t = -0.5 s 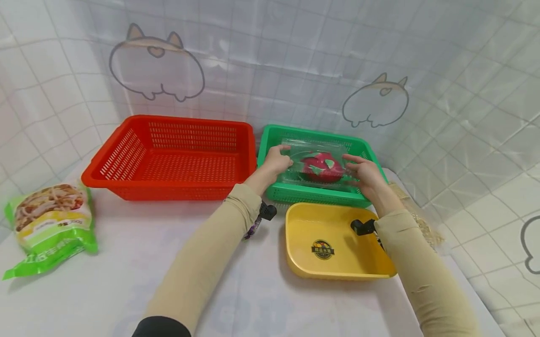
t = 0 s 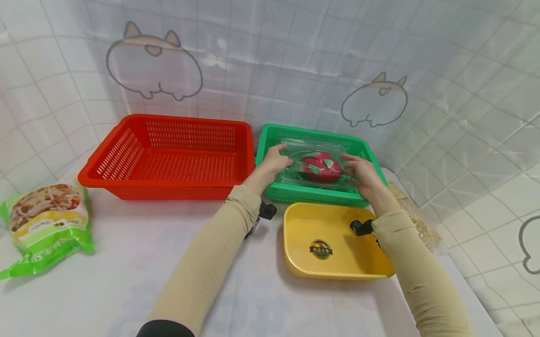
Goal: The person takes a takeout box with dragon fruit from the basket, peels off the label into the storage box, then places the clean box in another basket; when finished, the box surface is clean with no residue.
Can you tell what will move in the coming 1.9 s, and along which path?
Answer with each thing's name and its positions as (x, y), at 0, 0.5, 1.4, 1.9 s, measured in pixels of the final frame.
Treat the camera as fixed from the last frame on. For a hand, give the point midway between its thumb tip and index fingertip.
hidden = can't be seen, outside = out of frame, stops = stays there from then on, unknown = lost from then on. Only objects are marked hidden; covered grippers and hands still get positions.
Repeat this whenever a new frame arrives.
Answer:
right hand: (339, 160) (338, 161) (340, 158) (355, 147)

